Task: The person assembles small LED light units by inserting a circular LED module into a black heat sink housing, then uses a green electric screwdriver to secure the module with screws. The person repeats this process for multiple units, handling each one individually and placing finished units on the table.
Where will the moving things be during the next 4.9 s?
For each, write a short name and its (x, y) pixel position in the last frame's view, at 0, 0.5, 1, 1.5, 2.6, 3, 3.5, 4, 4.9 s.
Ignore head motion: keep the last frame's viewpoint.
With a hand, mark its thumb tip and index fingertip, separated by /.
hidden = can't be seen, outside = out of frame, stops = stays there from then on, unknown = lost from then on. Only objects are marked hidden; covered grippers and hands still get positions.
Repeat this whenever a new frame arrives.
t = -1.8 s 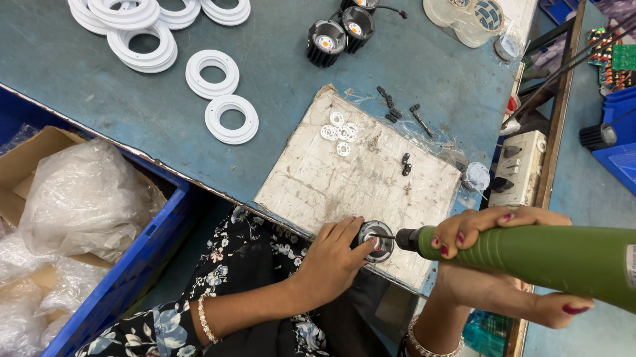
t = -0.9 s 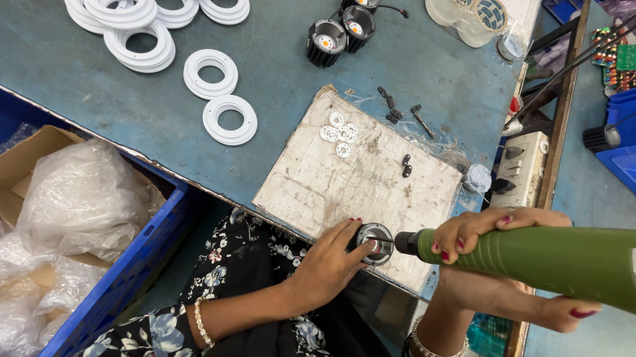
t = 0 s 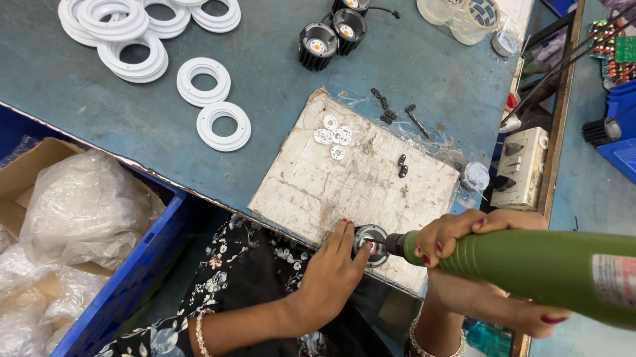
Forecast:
green electric screwdriver: (522, 264) (519, 254) (520, 251) (506, 257) (536, 268) (536, 269) (531, 274) (526, 278) outside
left hand: (354, 266)/(365, 240) (353, 267)/(364, 240) (364, 264)/(364, 242) (364, 269)/(368, 244) (367, 268)/(367, 243) (366, 269)/(367, 243) (365, 269)/(368, 242) (365, 268)/(368, 243) (376, 263)/(354, 218)
right hand: (570, 342)/(485, 223) (558, 322)/(490, 217) (551, 315)/(492, 219) (546, 324)/(469, 227) (593, 345)/(508, 250) (583, 345)/(512, 245) (536, 277)/(523, 244) (487, 228)/(521, 237) (421, 304)/(443, 273)

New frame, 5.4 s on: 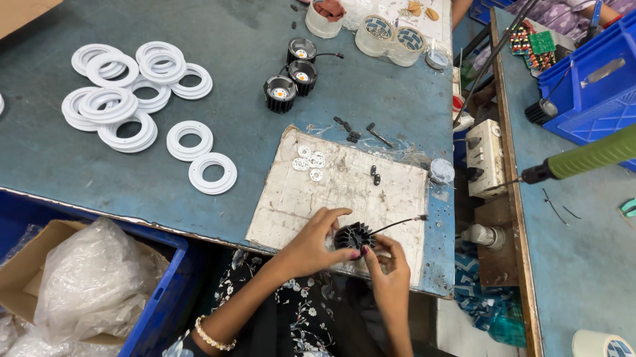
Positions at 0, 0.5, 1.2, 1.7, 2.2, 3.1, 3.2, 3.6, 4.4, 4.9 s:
left hand: (356, 256)/(348, 208) (359, 267)/(361, 220) (353, 261)/(363, 229) (352, 260)/(361, 228) (352, 261)/(362, 230) (350, 258)/(359, 238) (350, 258)/(359, 239) (359, 259)/(360, 240) (356, 260)/(359, 238) (356, 255)/(358, 234)
right hand: (366, 250)/(375, 235) (375, 238)/(376, 231) (365, 258)/(372, 252) (358, 267)/(364, 267) (362, 265)/(368, 262) (354, 263)/(360, 261) (356, 264)/(361, 262) (364, 277)/(362, 265) (368, 266)/(368, 264) (352, 267)/(360, 271)

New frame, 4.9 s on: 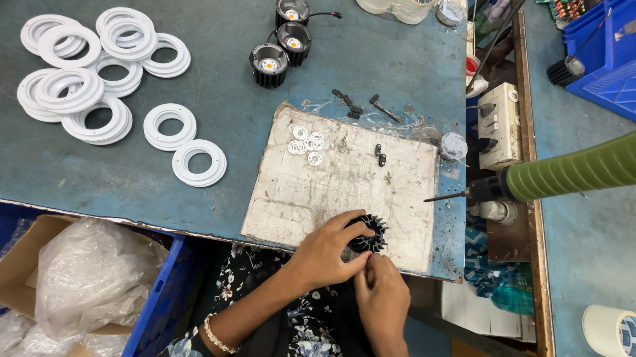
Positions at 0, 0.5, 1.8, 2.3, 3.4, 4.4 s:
small black plastic cable clip: (357, 109) (357, 109) (367, 234) (360, 233) hidden hidden
left hand: (367, 257)/(368, 234) (364, 259)/(368, 237) (363, 255)/(361, 218) (363, 255)/(363, 219) (368, 229)/(369, 226) (364, 231)/(366, 227)
right hand: (362, 266)/(370, 270) (400, 239)/(401, 232) (378, 239)/(380, 232) (378, 242)/(375, 233) (397, 179)/(398, 174) (433, 188)/(434, 184)

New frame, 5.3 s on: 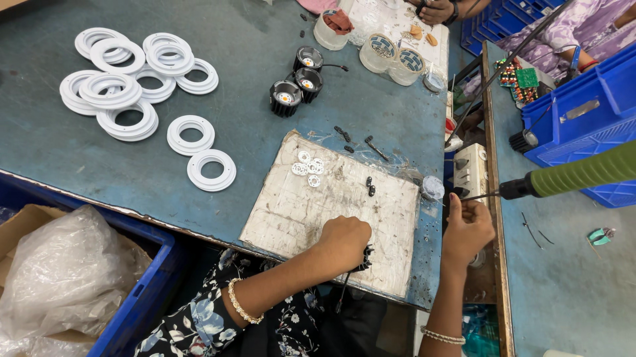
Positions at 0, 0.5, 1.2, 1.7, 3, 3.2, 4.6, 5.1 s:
black finned LED heat sink housing with cable: (362, 257) (361, 259) (359, 257) (358, 256) (356, 256) (357, 255) (346, 248) (346, 246)
left hand: (354, 250)/(356, 245) (354, 249)/(356, 246) (350, 251)/(352, 247) (349, 249)/(350, 247) (349, 250)/(352, 251) (350, 249)/(352, 251) (342, 247)/(343, 238) (343, 245)/(342, 238)
right hand: (453, 195)/(458, 207) (451, 198)/(455, 208) (449, 206)/(456, 215) (426, 221)/(426, 222) (413, 230)/(412, 223) (383, 229)/(381, 223) (375, 251)/(371, 242) (372, 245)/(371, 239)

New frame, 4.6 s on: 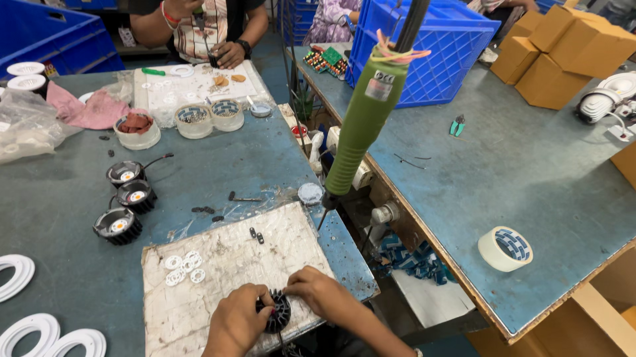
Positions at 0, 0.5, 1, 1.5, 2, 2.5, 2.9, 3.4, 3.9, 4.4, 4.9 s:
green electric screwdriver: (362, 124) (362, 124) (362, 124) (362, 124) (349, 102) (352, 111) (352, 111) (346, 152) (287, 245) (272, 255) (271, 250)
right hand: (294, 296)/(286, 291) (291, 291)/(287, 287) (309, 252)/(306, 246) (324, 218)/(327, 216) (299, 214)/(306, 213) (301, 222)/(311, 215) (325, 238)/(329, 211) (409, 132)/(354, 135) (369, 235)/(299, 242) (350, 249)/(290, 246) (352, 243)/(291, 243)

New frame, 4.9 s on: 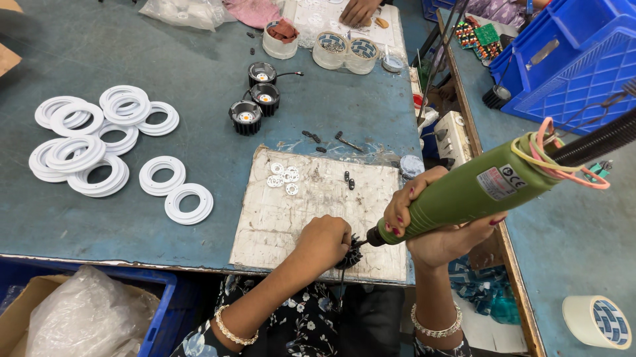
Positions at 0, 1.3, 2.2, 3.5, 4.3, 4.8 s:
green electric screwdriver: (465, 191) (494, 190) (487, 196) (491, 187) (545, 192) (531, 198)
left hand: (341, 245)/(344, 246) (344, 246)/(346, 246) (344, 247)/(347, 247) (344, 247)/(344, 248) (359, 196)/(357, 196) (359, 198)/(357, 192)
right hand: (508, 226)/(419, 198) (540, 223)/(438, 197) (536, 233)/(436, 205) (535, 218)/(436, 189) (593, 226)/(478, 201) (582, 233)/(472, 201)

